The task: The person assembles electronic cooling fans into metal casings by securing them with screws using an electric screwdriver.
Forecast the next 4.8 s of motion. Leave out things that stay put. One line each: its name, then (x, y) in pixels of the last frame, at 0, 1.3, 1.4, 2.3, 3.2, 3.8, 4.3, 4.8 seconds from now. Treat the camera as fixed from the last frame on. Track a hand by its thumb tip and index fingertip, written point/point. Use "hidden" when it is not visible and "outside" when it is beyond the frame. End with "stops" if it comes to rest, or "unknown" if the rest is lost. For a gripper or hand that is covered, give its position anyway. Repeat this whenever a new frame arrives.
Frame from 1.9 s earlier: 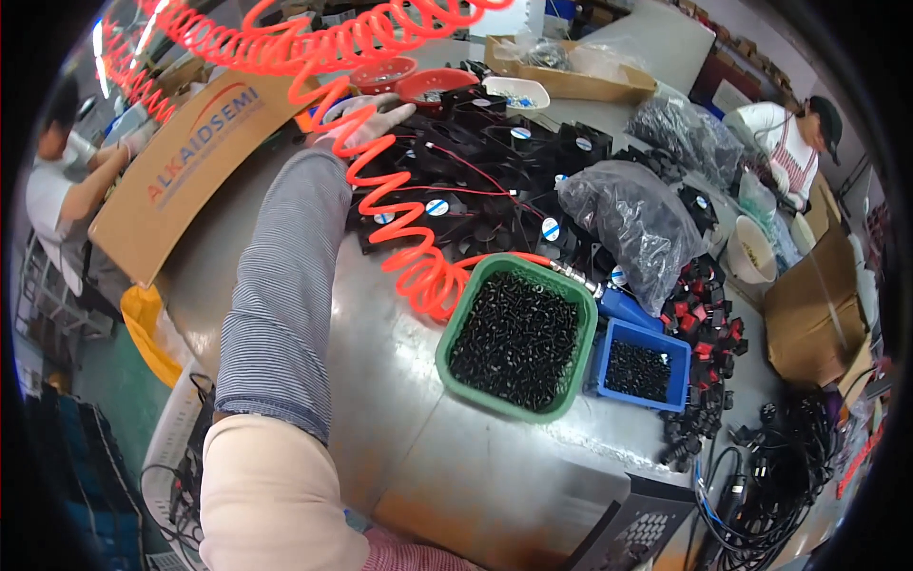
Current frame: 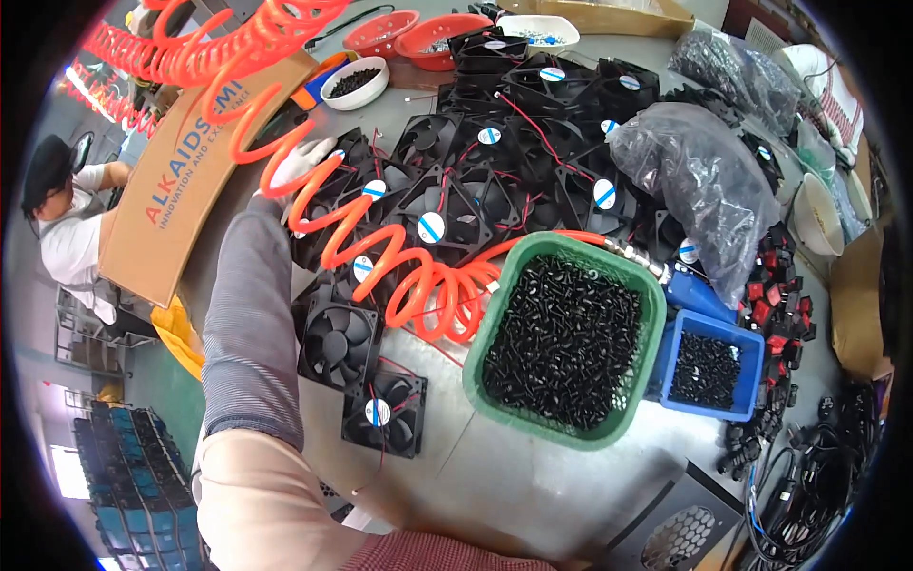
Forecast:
black metal casing with vent grille: (673, 534) (671, 566) (676, 568) outside outside outside stops
black cooling fan: (340, 343) (426, 447) (452, 470) (591, 554) outside stops
left hand: (329, 168)/(334, 146) (405, 492)/(410, 491) (414, 514)/(422, 516) (542, 570)/(605, 548) (528, 561)/(544, 517) (526, 550)/(542, 510) (503, 544)/(520, 506) (504, 552)/(521, 516)
right hand: (674, 564)/(679, 543) outside outside outside outside/(637, 562) outside/(659, 563) (744, 538)/(759, 519) (751, 531)/(762, 528)

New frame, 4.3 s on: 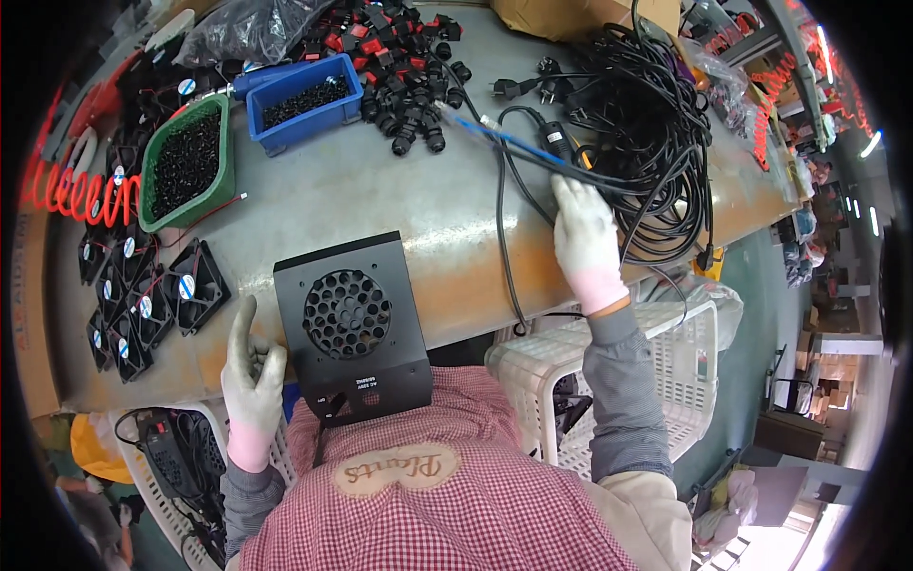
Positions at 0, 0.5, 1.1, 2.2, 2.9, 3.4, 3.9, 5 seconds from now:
black metal casing with vent grille: (351, 328) (351, 328) (351, 328) (351, 328) (351, 328) (351, 328) (351, 328) (373, 325)
black and orange electric screwdriver: (565, 157) (569, 169) (626, 260) (690, 352) (614, 353) (555, 390) (521, 447) (541, 356)
handful of small black screws: hidden hidden hidden hidden hidden (172, 181) (358, 357) hidden
left hand: (272, 351)/(244, 299) (281, 359)/(256, 309) (287, 358)/(271, 309) (203, 174)/(193, 163) (178, 145)/(184, 132) (156, 161)/(185, 146) (338, 337)/(366, 354) (316, 394)/(310, 398)
right hand: (568, 210)/(562, 181) (579, 205)/(593, 196) (603, 300)/(595, 254) (746, 374)/(734, 233) (641, 383)/(680, 218) (674, 425)/(712, 241) (675, 531)/(765, 390) (671, 451)/(676, 310)

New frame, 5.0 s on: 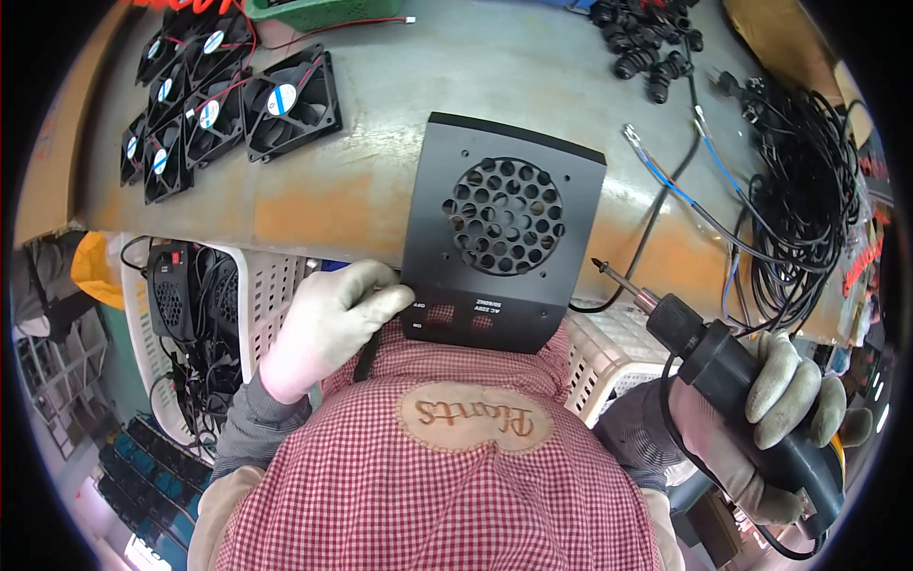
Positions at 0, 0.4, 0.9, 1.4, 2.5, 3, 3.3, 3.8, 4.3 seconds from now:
black and orange electric screwdriver: (749, 400) (758, 373) (769, 303) (780, 286) (817, 259) (732, 445) (708, 459) (663, 471) (749, 301)
left hand: (403, 290)/(387, 289) (418, 295)/(389, 304) (411, 268)/(375, 249) (532, 272)/(549, 222) (535, 256)/(556, 215) (460, 236)/(491, 240) (448, 224)/(483, 272) (465, 208)/(501, 260) (449, 255)/(450, 213)
right hand: (772, 520)/(833, 418) (780, 498)/(822, 390) (796, 468)/(872, 264) (801, 432)/(877, 223) unknown

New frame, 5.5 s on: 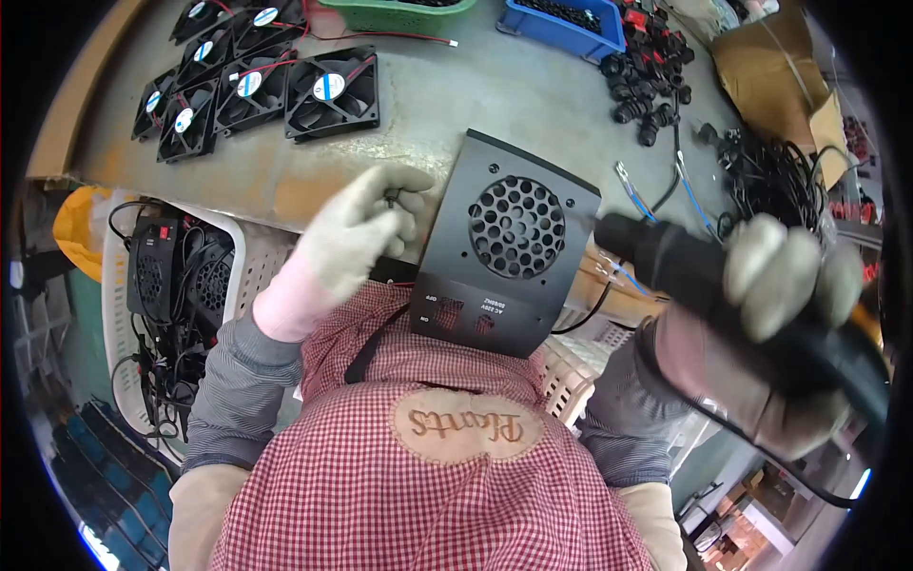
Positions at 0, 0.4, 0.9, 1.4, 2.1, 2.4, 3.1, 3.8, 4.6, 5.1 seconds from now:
black and orange electric screwdriver: (756, 307) (692, 441) (677, 441) (678, 438) (689, 381) (675, 368) (728, 373) (680, 419) (657, 402) (577, 325)
handful of small black screws: hidden hidden (528, 326) (526, 320) hidden hidden hidden (493, 303) hidden hidden
left hand: (418, 219)/(434, 183) (520, 300)/(516, 326) (532, 287)/(527, 336) (526, 305)/(523, 317) (501, 292)/(521, 252) (505, 289)/(523, 254) (477, 239)/(504, 206) (476, 279)/(487, 257) (441, 268)/(437, 209) (445, 304)/(439, 315)
right hand: (827, 420)/(837, 252) (727, 531)/(800, 456) (727, 529)/(793, 480) (733, 525)/(796, 473) (701, 480)/(784, 358) (667, 476)/(779, 325) (764, 477)/(830, 351) (723, 529)/(808, 419) (701, 526)/(791, 419) (583, 451)/(654, 201)

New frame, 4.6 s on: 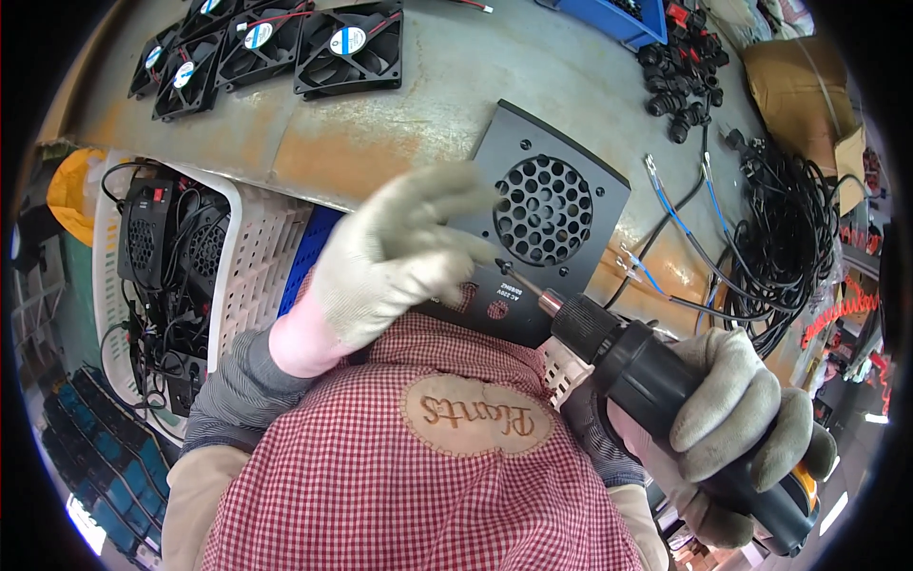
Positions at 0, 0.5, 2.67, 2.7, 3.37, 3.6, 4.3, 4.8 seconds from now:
black and orange electric screwdriver: (692, 421) (655, 348) (741, 440) (745, 444) (739, 456) (749, 430) (758, 370) (774, 382)
left hand: (467, 250)/(463, 182) (459, 286)/(450, 296) (665, 194)/(642, 205) (655, 221)/(631, 243) (598, 335)/(623, 250) (511, 258)/(559, 218) (526, 259)/(562, 227) (534, 261)/(561, 227)
right hand: (718, 548)/(815, 454) (630, 478)/(791, 235) (769, 521)/(809, 475) (769, 525)/(811, 478) (743, 556)/(802, 510) (728, 527)/(829, 424) (706, 483)/(833, 306) (705, 477)/(835, 277)

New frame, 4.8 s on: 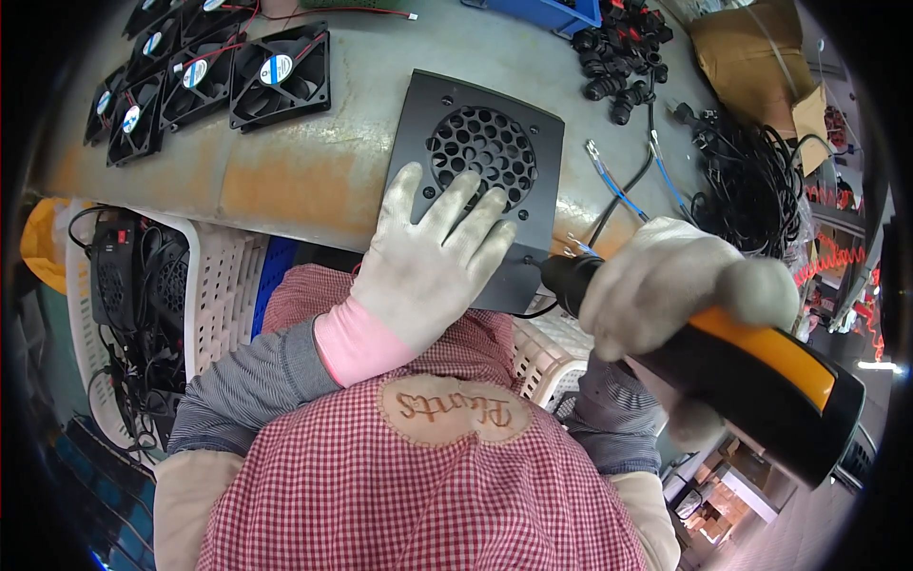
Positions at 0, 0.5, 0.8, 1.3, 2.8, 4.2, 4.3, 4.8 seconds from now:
black metal casing with vent grille: (476, 180) (476, 180) (476, 180) (476, 180) (454, 196) (414, 176) (438, 163) (472, 184)
black cooling fan: (482, 157) (482, 157) (482, 157) (482, 157) (460, 163) (403, 151) (435, 132) hidden
black and orange electric screwdriver: (713, 357) (699, 171) (662, 173) (669, 193) stops
red rocker switch: hidden hidden hidden hidden (360, 272) (348, 273) (377, 240) (393, 227)
left hand: (476, 260)/(499, 223) (448, 313)/(502, 248) (448, 100)/(474, 54) outside (380, 295)/(365, 245) (367, 275)/(348, 236) (337, 210)/(319, 202) (585, 95)/(582, 67)
right hand: (662, 459)/(766, 234) (697, 162)/(710, 152) (653, 180)/(691, 164) (583, 302)/(595, 268) (468, 311)/(459, 305) (447, 331)/(439, 310) (472, 283)/(444, 271) (509, 290)/(509, 278)

